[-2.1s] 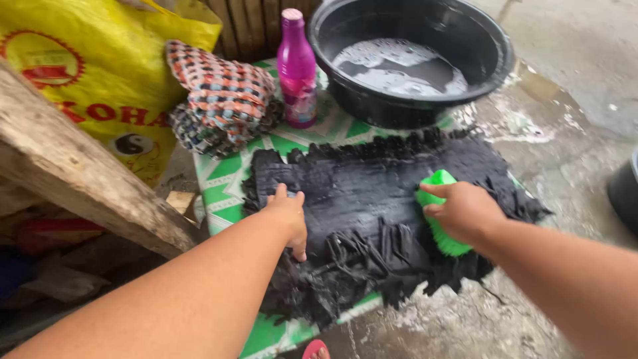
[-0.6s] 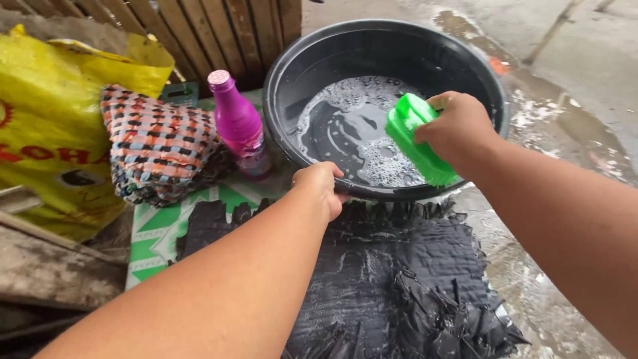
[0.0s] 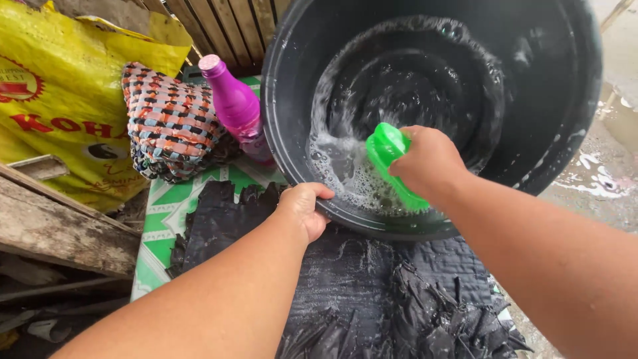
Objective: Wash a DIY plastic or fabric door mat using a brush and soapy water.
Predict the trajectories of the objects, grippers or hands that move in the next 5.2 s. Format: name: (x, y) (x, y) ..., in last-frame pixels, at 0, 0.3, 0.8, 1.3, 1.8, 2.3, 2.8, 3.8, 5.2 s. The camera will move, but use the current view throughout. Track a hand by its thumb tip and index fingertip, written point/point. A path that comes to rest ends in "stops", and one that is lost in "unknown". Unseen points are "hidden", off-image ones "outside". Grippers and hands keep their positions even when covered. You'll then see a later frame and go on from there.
green scrub brush: (397, 166) (401, 168) (407, 170) (384, 127) (279, 279) (293, 291) (405, 286) (227, 311) (315, 252)
black plastic basin: (431, 105) (426, 107) (425, 106) (409, 124) stops
black fringed door mat: (354, 279) (354, 279) (354, 279) (354, 279) (354, 279) (354, 279) (335, 301) (266, 307) (266, 307)
left hand: (331, 190)/(324, 181) (330, 190)/(324, 185) (327, 195)/(322, 190) (318, 169)/(320, 176) (250, 314)/(233, 229) (219, 339)/(219, 242) (234, 271)/(196, 249) (205, 327)/(198, 246) (314, 282)/(339, 255)
right hand: (394, 169)/(396, 135) (397, 173)/(397, 138) (404, 177)/(406, 135) (370, 162)/(402, 107) (271, 301)/(264, 242) (282, 314)/(273, 271) (383, 288)/(398, 246) (216, 320)/(201, 282) (408, 327)/(386, 293)

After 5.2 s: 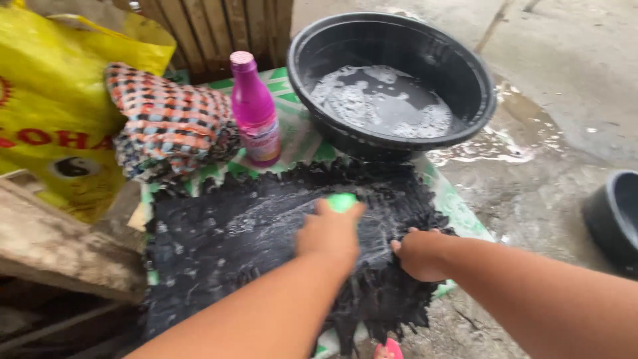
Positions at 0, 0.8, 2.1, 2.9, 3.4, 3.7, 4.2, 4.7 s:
green scrub brush: (340, 209) (232, 214) (375, 181) (228, 252) (216, 262) (366, 216) (384, 225) (378, 219)
left hand: (346, 235)/(361, 207) (259, 222)/(236, 212) (393, 202)/(389, 179) (249, 247)/(228, 217) (254, 254)/(236, 218) (374, 243)/(372, 204) (388, 254)/(390, 214) (392, 244)/(387, 205)
right hand: (422, 260)/(393, 243) (394, 249)/(415, 258) (425, 263)/(397, 207) (422, 261)/(395, 204) (422, 261)/(395, 204) (422, 262)/(394, 204) (421, 261)/(397, 203) (424, 260)/(400, 204)

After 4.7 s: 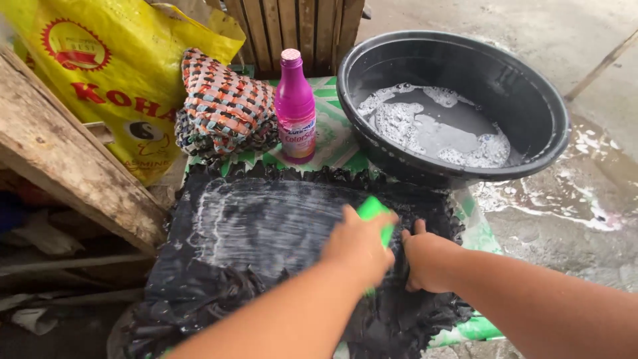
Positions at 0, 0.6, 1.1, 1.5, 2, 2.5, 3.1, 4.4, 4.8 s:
green scrub brush: (375, 229) (370, 213) (372, 222) (342, 207) (346, 210) (316, 207) (377, 216) (339, 215) (303, 214)
left hand: (381, 257)/(388, 219) (379, 248)/(389, 214) (387, 255)/(393, 217) (356, 227)/(354, 194) (359, 230)/(360, 194) (335, 214)/(329, 181) (390, 249)/(393, 207) (306, 228)/(309, 220) (233, 262)/(242, 205)
right hand: (416, 290)/(409, 227) (413, 291)/(406, 228) (413, 292)/(408, 228) (412, 291)/(405, 229) (415, 290)/(406, 227) (416, 290)/(407, 226) (412, 290)/(404, 227) (332, 213)/(329, 218) (287, 232)/(332, 212)

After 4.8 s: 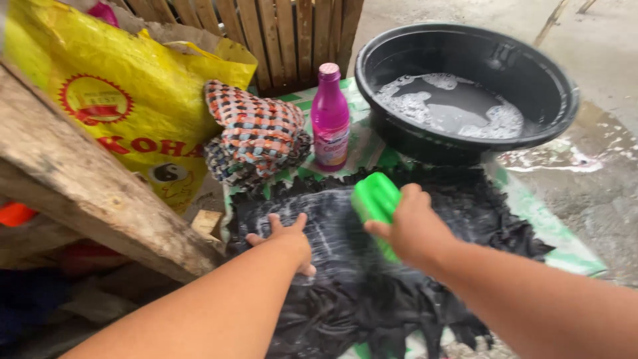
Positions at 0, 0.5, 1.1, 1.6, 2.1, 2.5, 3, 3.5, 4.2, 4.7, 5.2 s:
green scrub brush: (380, 211) (362, 216) (322, 247) (416, 223) (454, 203) (436, 210) (436, 215) (448, 220) (406, 215) (405, 213) (442, 206)
left hand: (316, 274)/(301, 218) (283, 279)/(290, 217) (289, 287)/(294, 222) (306, 278)/(289, 218) (322, 279)/(297, 214) (318, 279)/(297, 214) stops
right hand: (372, 231)/(406, 203) (354, 246)/(337, 215) (331, 272)/(307, 246) (399, 233)/(388, 208) (433, 207)/(420, 189) (424, 216)/(405, 198) (422, 219)/(409, 199) (431, 220)/(416, 200) (384, 222)/(373, 203) (388, 220)/(374, 198) (419, 203)/(421, 175)

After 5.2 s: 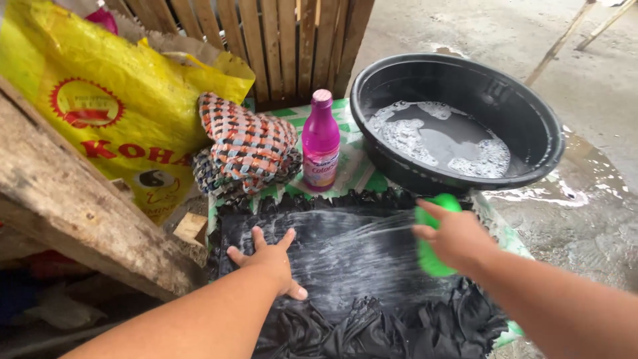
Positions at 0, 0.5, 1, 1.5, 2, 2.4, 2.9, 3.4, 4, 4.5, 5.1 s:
green scrub brush: (438, 234) (409, 250) (375, 228) (375, 248) (346, 254) (362, 222) (360, 222) (365, 230) (379, 246) (384, 243) (324, 213)
black fringed door mat: (357, 274) (357, 274) (357, 274) (357, 274) (357, 274) (357, 274) (357, 274) (357, 274) (357, 274) (357, 274) (375, 266)
left hand: (305, 300)/(289, 229) (425, 227)/(378, 204) (374, 261)/(378, 193) (383, 285)/(391, 229) (357, 285)/(355, 225) (372, 259)/(359, 206) (373, 256)/(341, 218) (375, 266)/(338, 230) (387, 285)/(391, 234) (390, 279)/(395, 232) (338, 229)/(328, 186)
right hand: (414, 229)/(419, 201) (459, 301)/(457, 260) (456, 312)/(457, 262) (451, 316)/(449, 267) (449, 314)/(460, 295) (447, 308)/(466, 294) (451, 310)/(459, 274) (453, 304)/(467, 275) (451, 307)/(461, 285) (445, 312)/(440, 271) (448, 262)/(459, 262)

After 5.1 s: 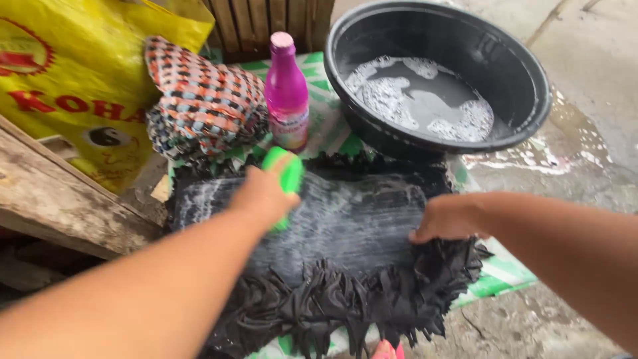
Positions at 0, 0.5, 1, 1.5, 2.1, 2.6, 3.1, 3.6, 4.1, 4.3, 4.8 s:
green scrub brush: (282, 185) (261, 191) (394, 182) (429, 200) (400, 206) (443, 213) (390, 198) (369, 260) (215, 293) (310, 255) (343, 240)
black fringed door mat: (329, 244) (331, 242) (331, 242) (331, 242) (331, 242) (347, 256) (311, 231) (274, 237) (291, 247) (252, 251) (248, 243)
left hand: (296, 203)/(288, 155) (282, 201)/(261, 150) (311, 209)/(298, 176) (303, 208)/(294, 177) (308, 212)/(299, 182) (311, 215)/(274, 173) (256, 182)/(224, 169) (282, 341)/(286, 311) (195, 308)/(182, 283) (187, 314)/(170, 292) (184, 302)/(167, 285)
right hand: (411, 240)/(424, 240) (408, 206)/(410, 208) (379, 193)/(404, 177) (414, 212)/(405, 181) (385, 222)/(375, 188) (446, 191)/(451, 202) (405, 186)/(426, 162) (355, 239)/(350, 235) (206, 303)/(207, 254) (294, 268)/(290, 234) (325, 247)/(325, 218)

